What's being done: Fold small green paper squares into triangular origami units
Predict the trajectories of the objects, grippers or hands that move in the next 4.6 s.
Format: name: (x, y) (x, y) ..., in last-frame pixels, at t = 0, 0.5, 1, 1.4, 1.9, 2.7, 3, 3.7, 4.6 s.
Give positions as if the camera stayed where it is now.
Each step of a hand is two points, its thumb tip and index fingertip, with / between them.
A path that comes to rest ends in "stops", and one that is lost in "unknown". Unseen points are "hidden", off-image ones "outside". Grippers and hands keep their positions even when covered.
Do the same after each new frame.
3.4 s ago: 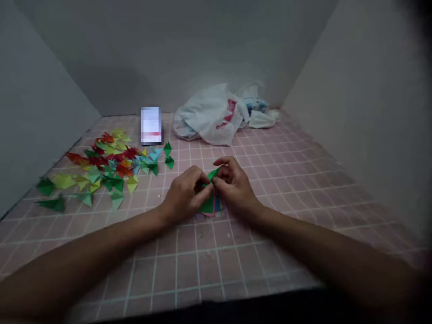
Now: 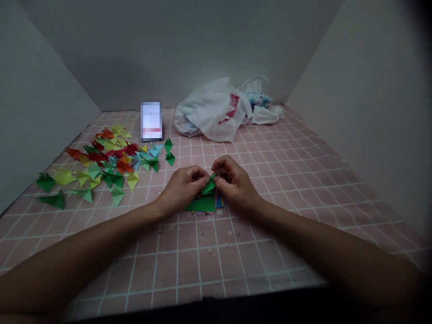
folded green origami paper: (209, 186) (209, 185) (209, 177) (212, 173) (218, 175) (211, 169) (208, 171) stops
left hand: (211, 179)/(209, 183) (212, 178)/(210, 180) (210, 171)/(208, 175) (217, 176)/(210, 171) (216, 182)/(214, 172) (214, 174)/(208, 172) (217, 177)/(213, 172) (210, 169)/(214, 164) (213, 173)/(208, 171)
right hand: (215, 179)/(214, 172) (214, 178)/(214, 171) (211, 176)/(215, 168) (213, 171)/(219, 166) (217, 172)/(225, 167) (213, 174)/(214, 174) (216, 177)/(214, 180) (214, 171)/(215, 172) (209, 175)/(212, 172)

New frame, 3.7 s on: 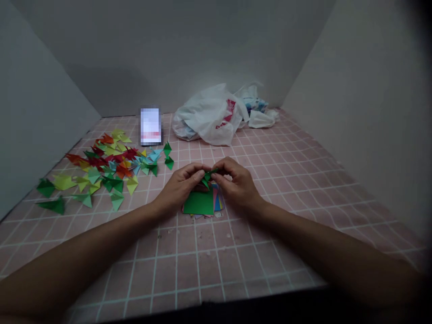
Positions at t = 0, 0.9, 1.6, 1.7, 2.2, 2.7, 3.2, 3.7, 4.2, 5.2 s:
left hand: (208, 172)/(211, 167) (210, 177)/(206, 175) (208, 178)/(205, 178) (207, 177)/(205, 177) (204, 179)/(203, 178) (208, 175)/(203, 173) (211, 183)/(206, 190) (207, 176)/(201, 182) stops

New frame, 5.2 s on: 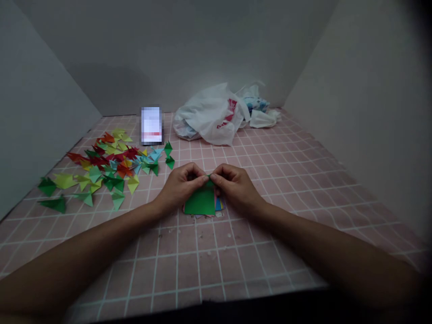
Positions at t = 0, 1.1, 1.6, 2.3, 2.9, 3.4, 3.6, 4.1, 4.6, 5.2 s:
left hand: (210, 178)/(203, 180) (211, 178)/(202, 179) (204, 167)/(204, 167) (206, 171)/(204, 174) (205, 170)/(204, 172) (205, 171)/(202, 174) (203, 170)/(200, 176) (203, 172)/(199, 175) (209, 178)/(205, 182) (205, 171)/(199, 177)

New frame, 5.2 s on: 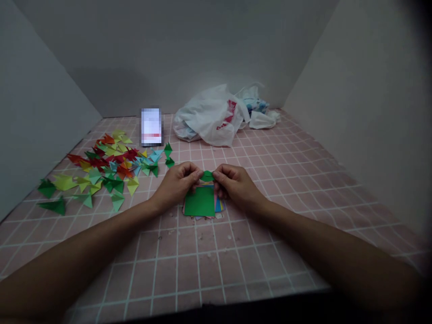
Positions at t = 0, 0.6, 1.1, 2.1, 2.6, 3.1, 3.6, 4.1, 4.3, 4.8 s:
folded green origami paper: (207, 176) (207, 175) (210, 183) (206, 186) (209, 179) (205, 171) (206, 171) (207, 172) stops
left hand: (205, 172)/(199, 179) (209, 175)/(199, 184) (212, 180)/(205, 190) (209, 180)/(204, 191) (206, 174)/(197, 188) (206, 169)/(200, 182) (209, 170)/(202, 185) (205, 170)/(200, 186) (207, 172)/(201, 190) (208, 172)/(205, 179)
right hand: (211, 173)/(217, 183) (218, 162)/(221, 176) (211, 168)/(218, 183) (206, 178)/(212, 187) (212, 169)/(223, 185) (210, 171)/(216, 178) (208, 175)/(213, 179) (207, 178)/(210, 181) (209, 175)/(213, 181) (210, 174)/(213, 179)

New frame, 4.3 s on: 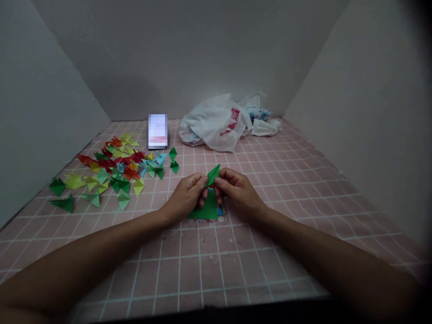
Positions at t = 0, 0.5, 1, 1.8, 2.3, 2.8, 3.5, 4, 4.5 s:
left hand: (212, 176)/(205, 193) (213, 176)/(209, 182) (212, 182)/(210, 184) (211, 184)/(211, 185) (210, 184)/(210, 184) (210, 185)/(211, 187) (210, 184)/(205, 175) (210, 183)/(209, 179) (210, 183)/(207, 174)

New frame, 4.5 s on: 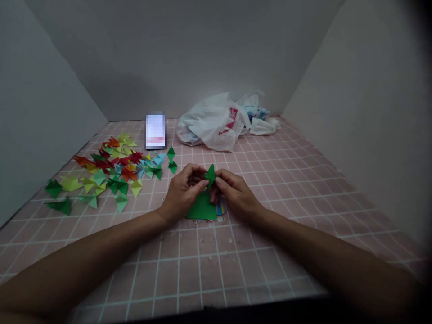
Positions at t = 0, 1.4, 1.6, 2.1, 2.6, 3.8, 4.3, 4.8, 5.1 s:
folded green origami paper: (211, 176) (212, 178) (213, 178) (212, 178) (212, 176) (210, 186) (215, 179) (208, 177) (209, 177)
left hand: (208, 183)/(205, 174) (211, 183)/(210, 174) (212, 183)/(208, 177) (211, 182)/(206, 179) (207, 181)/(205, 181) (207, 185)/(209, 186) (214, 187)/(208, 183) (209, 182)/(205, 182) (205, 180)/(204, 180)
right hand: (213, 178)/(210, 185) (213, 179)/(212, 183) (211, 185)/(214, 187) (212, 182)/(215, 186) (213, 182)/(215, 183) (217, 188)/(216, 193) (211, 182)/(214, 182) (216, 181)/(217, 178) (220, 179)/(220, 183)

